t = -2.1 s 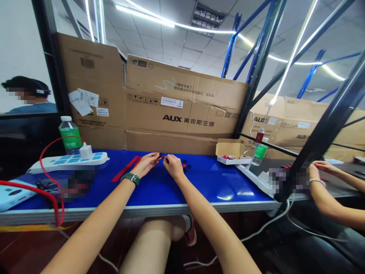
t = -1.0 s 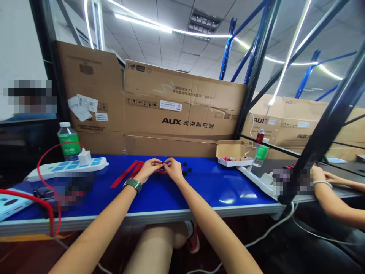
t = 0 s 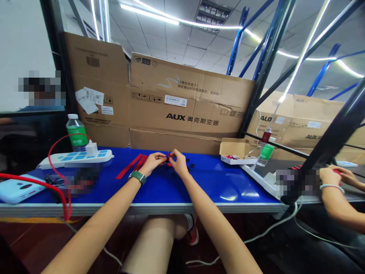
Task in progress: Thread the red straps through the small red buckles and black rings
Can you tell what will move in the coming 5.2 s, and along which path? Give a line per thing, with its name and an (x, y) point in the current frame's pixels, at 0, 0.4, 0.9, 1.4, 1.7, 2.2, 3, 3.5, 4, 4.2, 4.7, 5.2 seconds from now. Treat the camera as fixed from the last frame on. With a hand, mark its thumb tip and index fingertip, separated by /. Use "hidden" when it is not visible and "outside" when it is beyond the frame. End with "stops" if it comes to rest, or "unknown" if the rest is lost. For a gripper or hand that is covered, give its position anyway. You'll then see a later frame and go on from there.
red strap: (169, 160) (166, 161) (164, 159) (166, 156) (166, 159) (167, 159) (165, 155) (164, 156) (165, 156) (166, 158) (170, 161) (170, 167)
left hand: (168, 159)/(165, 157) (166, 158)/(164, 157) (165, 156)/(164, 156) (168, 162)/(168, 154) (166, 158)/(164, 153) (167, 157)/(166, 154) (164, 153)/(163, 151) (167, 157)/(167, 154) (171, 163)/(171, 155) (170, 163)/(170, 156) (167, 164)/(167, 160) (166, 167)/(168, 167)
right hand: (169, 157)/(170, 158) (167, 160)/(166, 160) (166, 160)/(164, 161) (168, 158)/(168, 159) (168, 158)/(167, 158) (169, 158)/(167, 158) (167, 158)/(168, 152) (171, 159)/(169, 150) (173, 157)/(173, 154) (174, 158)/(173, 154) (174, 158)/(171, 156) (178, 157)/(179, 163)

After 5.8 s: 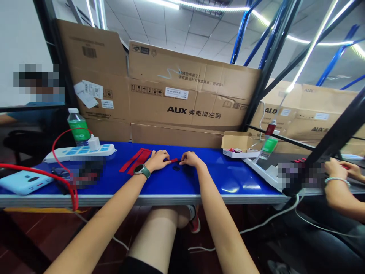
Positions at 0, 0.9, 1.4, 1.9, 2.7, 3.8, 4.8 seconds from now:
red strap: (172, 161) (170, 152) (170, 149) (171, 151) (171, 153) (172, 158) (170, 148)
black plastic ring: (180, 161) (176, 146) (174, 146) (173, 151) (172, 153) (178, 155) hidden
left hand: (171, 162)/(170, 161) (170, 153)/(170, 153) (169, 150)/(171, 150) (170, 151)/(171, 153) (170, 155)/(172, 150) (168, 162)/(168, 155) (169, 147)/(167, 149)
right hand: (180, 165)/(182, 161) (178, 148)/(180, 146) (176, 149)/(177, 148) (175, 153)/(175, 153) (172, 153)/(174, 154) (179, 154)/(179, 151) (172, 150)/(169, 149)

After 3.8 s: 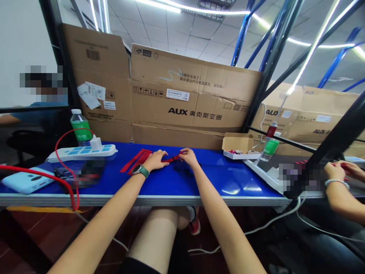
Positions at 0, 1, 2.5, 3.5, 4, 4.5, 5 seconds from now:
red strap: (173, 159) (170, 149) (172, 158) (173, 151) (174, 147) stops
left hand: (168, 163)/(168, 156) (169, 148)/(168, 150) (172, 155)/(171, 153) (173, 152)/(169, 146) (173, 153)/(172, 150) (170, 148)/(169, 146) (171, 150)/(171, 149)
right hand: (179, 156)/(179, 153) (172, 151)/(170, 150) (173, 154)/(171, 156) (174, 149)/(176, 146) (174, 150)/(176, 145) (172, 149)/(172, 149) (174, 148)/(172, 149)

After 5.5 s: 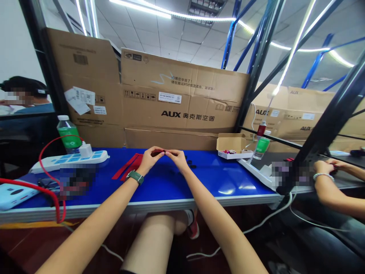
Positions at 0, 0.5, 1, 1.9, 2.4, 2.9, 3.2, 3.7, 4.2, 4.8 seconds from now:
red strap: (164, 151) (163, 154) (166, 156) (167, 157) (164, 156) stops
red strap: hidden hidden (132, 167) (132, 167) hidden hidden hidden (131, 169) (156, 167) (152, 171)
left hand: (165, 154)/(163, 152) (161, 151)/(164, 153) (164, 157)/(165, 156) (166, 157)/(167, 154) (161, 156)/(164, 156) (159, 155)/(162, 156) (156, 159)/(159, 158) (146, 163)/(149, 157) (157, 165)/(158, 165) (159, 164)/(161, 164)
right hand: (166, 154)/(165, 152) (167, 152)/(169, 150) (166, 153)/(164, 153) (169, 150)/(169, 149) (167, 156)/(167, 153) (166, 156)/(166, 153) (165, 162)/(164, 155) (166, 164)/(162, 162) (172, 170)/(173, 168) (183, 164)/(182, 164)

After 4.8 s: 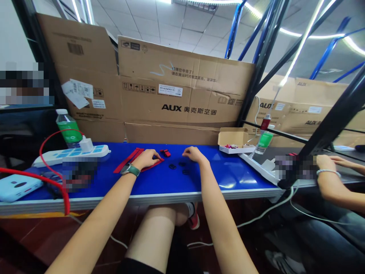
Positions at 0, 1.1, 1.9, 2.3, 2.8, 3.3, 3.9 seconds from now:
red strap: (153, 165) (160, 166) (158, 168) (158, 164) (154, 164) (166, 146) (164, 150)
small black buckle: (184, 155) (167, 151) (164, 150) (163, 150) (154, 146) (157, 148) (162, 147)
left hand: (160, 158)/(162, 158) (167, 154)/(168, 152) (165, 153)/(166, 155) (161, 149)/(163, 149) (156, 148)/(156, 147) (159, 149)/(161, 148) (163, 150)/(163, 148)
right hand: (184, 159)/(184, 158) (169, 153)/(168, 148) (167, 168)/(167, 166) (167, 162)/(162, 159) (165, 161)/(161, 161) (171, 149)/(169, 147) (166, 152)/(167, 153)

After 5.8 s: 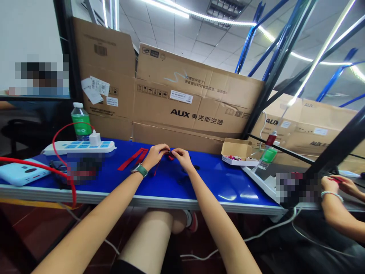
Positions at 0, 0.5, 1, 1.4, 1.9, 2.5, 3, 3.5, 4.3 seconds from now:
red strap: (160, 161) (161, 164) (160, 162) (165, 156) (170, 154) (169, 152) (174, 166) (171, 165) (174, 168)
small black buckle: (171, 151) (170, 151) (171, 150) (171, 150) (173, 150) (159, 148) hidden hidden hidden
left hand: (167, 151)/(170, 152) (169, 151)/(169, 151) (169, 151)/(170, 151) (167, 150)/(168, 150) (170, 155)/(172, 151) (158, 152)/(163, 150) (167, 166)/(167, 165) (164, 164)/(167, 165) (170, 166)/(173, 164)
right hand: (172, 152)/(172, 154) (172, 153)/(172, 153) (173, 153)/(176, 152) (173, 153)/(176, 150) (173, 152)/(172, 148) (179, 154)/(175, 151) (191, 158)/(187, 156) (195, 161)/(192, 158) (181, 168)/(184, 166)

